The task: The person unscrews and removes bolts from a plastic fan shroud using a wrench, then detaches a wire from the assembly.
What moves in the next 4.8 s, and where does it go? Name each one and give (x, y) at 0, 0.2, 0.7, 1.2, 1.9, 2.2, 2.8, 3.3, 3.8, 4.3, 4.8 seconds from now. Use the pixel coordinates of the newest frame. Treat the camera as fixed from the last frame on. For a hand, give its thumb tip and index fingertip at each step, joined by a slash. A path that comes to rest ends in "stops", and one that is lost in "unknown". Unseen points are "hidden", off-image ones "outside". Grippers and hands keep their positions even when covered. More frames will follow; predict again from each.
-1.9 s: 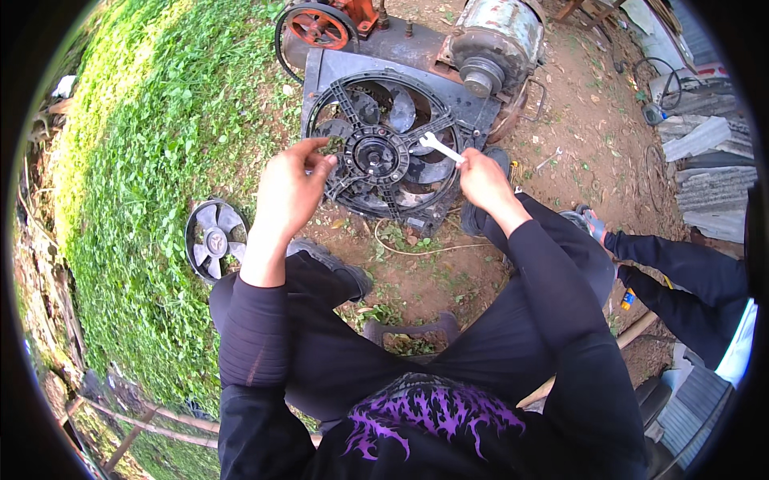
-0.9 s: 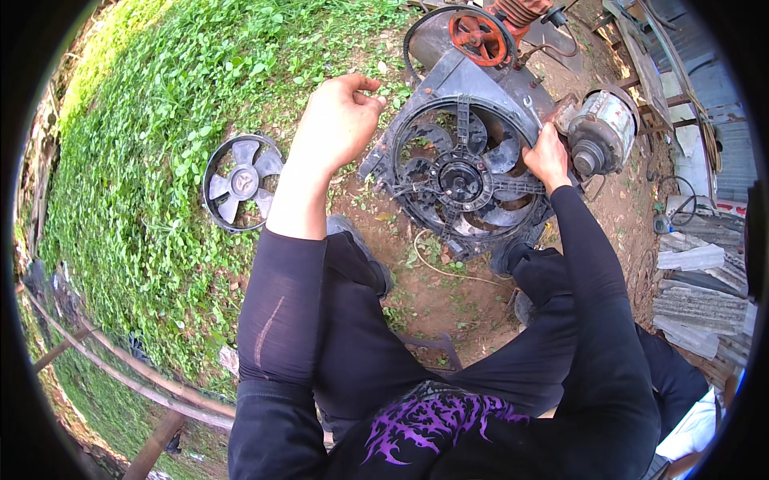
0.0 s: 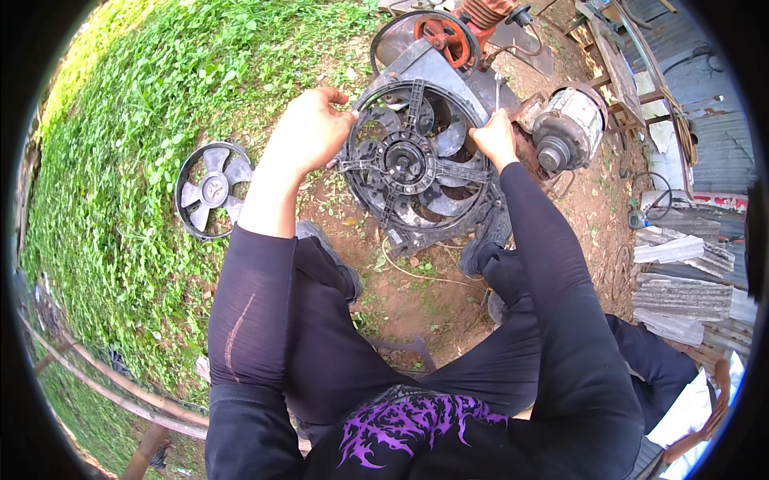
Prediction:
silver metal wrench: (497, 96) (483, 100) (512, 191) (496, 182) (491, 207) (487, 219) (491, 210) (492, 212) (500, 219) (496, 246) (521, 250)
black plastic fan shroud assembly: (415, 154) (420, 149) (439, 153) (431, 146) (415, 157) (407, 160) (409, 161) (408, 165) (407, 167) (413, 171) (424, 157)
left hand: (354, 114)/(340, 100) (383, 112)/(369, 99) (420, 134)/(407, 118) (439, 159)/(433, 132) (470, 167)/(431, 178) (454, 187)/(429, 191) (457, 178)/(436, 179) (465, 177)/(440, 184) (466, 184)/(443, 191) (473, 189)/(446, 196) (478, 177)/(441, 165)
right hand: (476, 130)/(493, 117) (467, 130)/(496, 120) (525, 197)/(523, 199) (509, 188)/(504, 187) (505, 217)/(503, 216) (501, 230)/(500, 229) (504, 219)/(504, 221) (507, 218)/(508, 219) (563, 208)/(545, 218) (540, 221)/(533, 237) (540, 235)/(557, 237)

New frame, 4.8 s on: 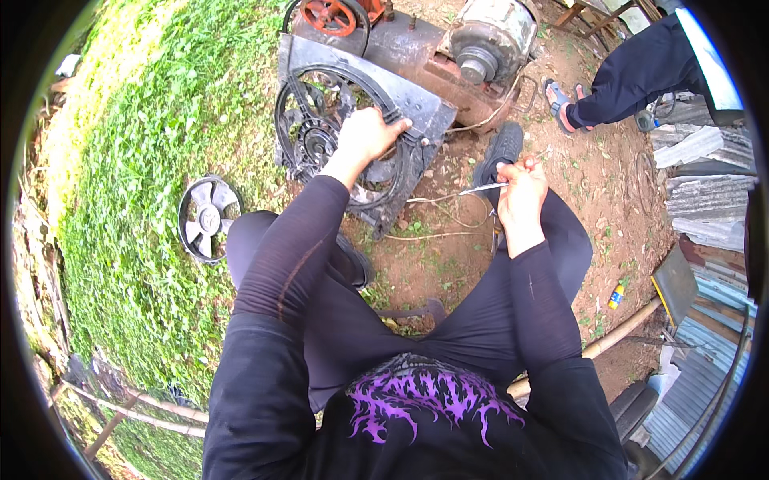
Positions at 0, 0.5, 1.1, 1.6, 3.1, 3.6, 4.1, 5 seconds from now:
silver metal wrench: (487, 187) (485, 167) (479, 146) (461, 173) (448, 174) (443, 161) (462, 173) (433, 169)
black plastic fan shroud assembly: (348, 130) (365, 127) (366, 124) (353, 138) stops
left hand: (413, 128)/(377, 130) (432, 128)/(405, 128) (428, 127)/(400, 126) (413, 159)/(378, 157) (409, 144)/(391, 147) (414, 154)/(395, 157) stops
right hand: (503, 164)/(525, 161) (503, 163)/(515, 142) (489, 141)/(483, 133) (489, 180)/(476, 174) (462, 186)/(457, 184) (444, 161)/(448, 156) (482, 170)/(482, 165) (438, 171)/(434, 163)

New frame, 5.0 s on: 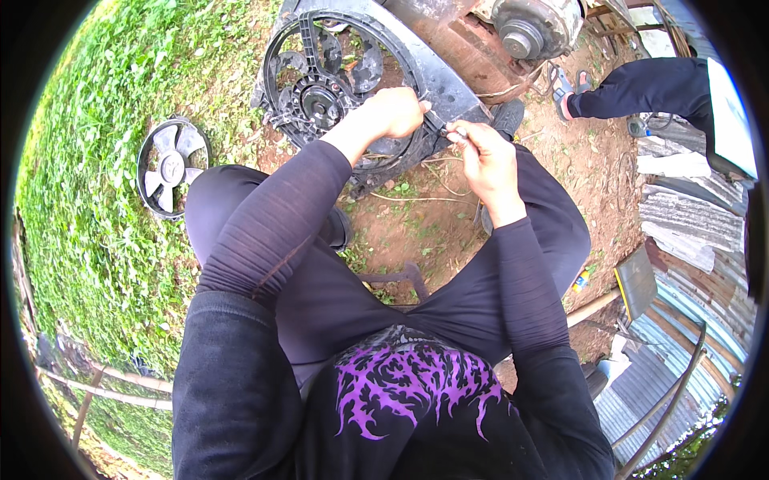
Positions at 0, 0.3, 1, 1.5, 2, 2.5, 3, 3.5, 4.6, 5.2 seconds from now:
silver metal wrench: (454, 133) (462, 135) (475, 138) (462, 116) (475, 123) (475, 145) (473, 129) (479, 134) (451, 107) (478, 136)
right hand: (459, 136)/(456, 127) (450, 138)/(444, 130) (501, 139)/(499, 135) (467, 107)/(474, 101) (495, 112)/(495, 109) (498, 154)/(499, 149) (481, 123)/(480, 116) (503, 131)/(504, 125) (463, 94)/(459, 87) (501, 139)/(503, 133)

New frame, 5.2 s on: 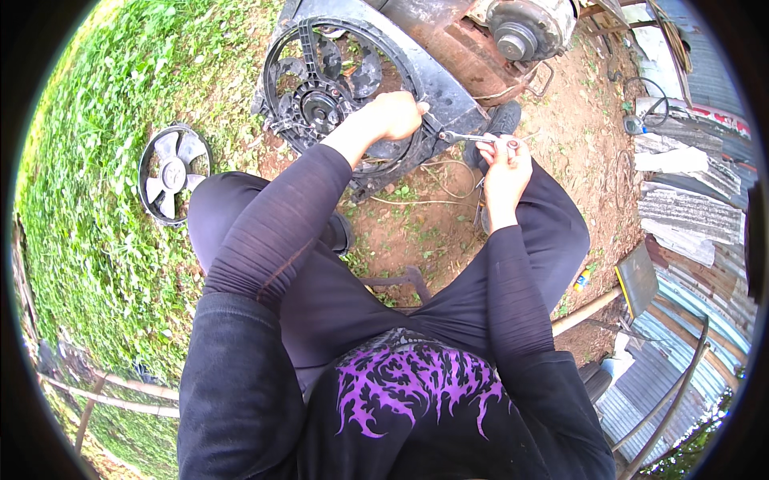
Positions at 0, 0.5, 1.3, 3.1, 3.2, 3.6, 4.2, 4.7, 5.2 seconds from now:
silver metal wrench: (475, 138) (446, 106) (455, 121) (470, 120) (472, 126) (477, 143) (449, 163) (440, 160) (448, 155)
right hand: (497, 140)/(499, 135) (455, 93)/(446, 86) (460, 116)/(457, 110) (472, 110)/(473, 103) (486, 120)/(486, 113) (502, 151)/(502, 146) (458, 183)/(456, 185) (439, 182)/(436, 178) (463, 116)/(465, 116)

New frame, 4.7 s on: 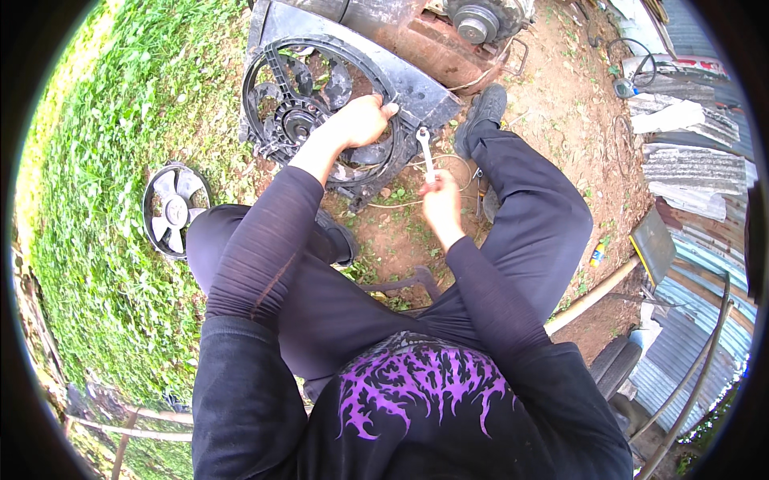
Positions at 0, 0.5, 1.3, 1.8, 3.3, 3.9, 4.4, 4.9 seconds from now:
silver metal wrench: (428, 157) (435, 151) (447, 140) hidden (444, 148) (444, 150) (451, 129) (455, 122)
right hand: (431, 179)/(427, 176) (438, 110)/(441, 109) (470, 150)/(466, 147) (399, 114)/(403, 114) (462, 165)/(457, 159) (455, 164)/(451, 165) (473, 127)/(467, 124) (480, 127)/(475, 120)

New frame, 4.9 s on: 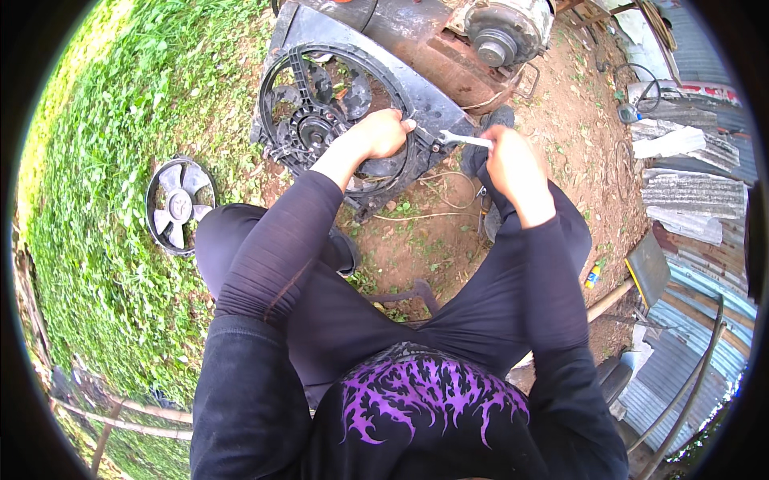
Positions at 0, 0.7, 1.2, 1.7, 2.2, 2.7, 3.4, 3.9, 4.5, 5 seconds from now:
silver metal wrench: (469, 140) (455, 167) (460, 155) (463, 161) (466, 168) (457, 163) (460, 161) (462, 161) (465, 156) (467, 152)
right hand: (492, 147)/(488, 140) (472, 185)/(472, 178) (480, 165)/(479, 160) (443, 122)/(446, 123) (484, 187)/(486, 176) (473, 179)/(474, 171) (436, 107)/(440, 107) (482, 172)/(481, 168) (445, 132)/(449, 132) (490, 150)/(487, 146)

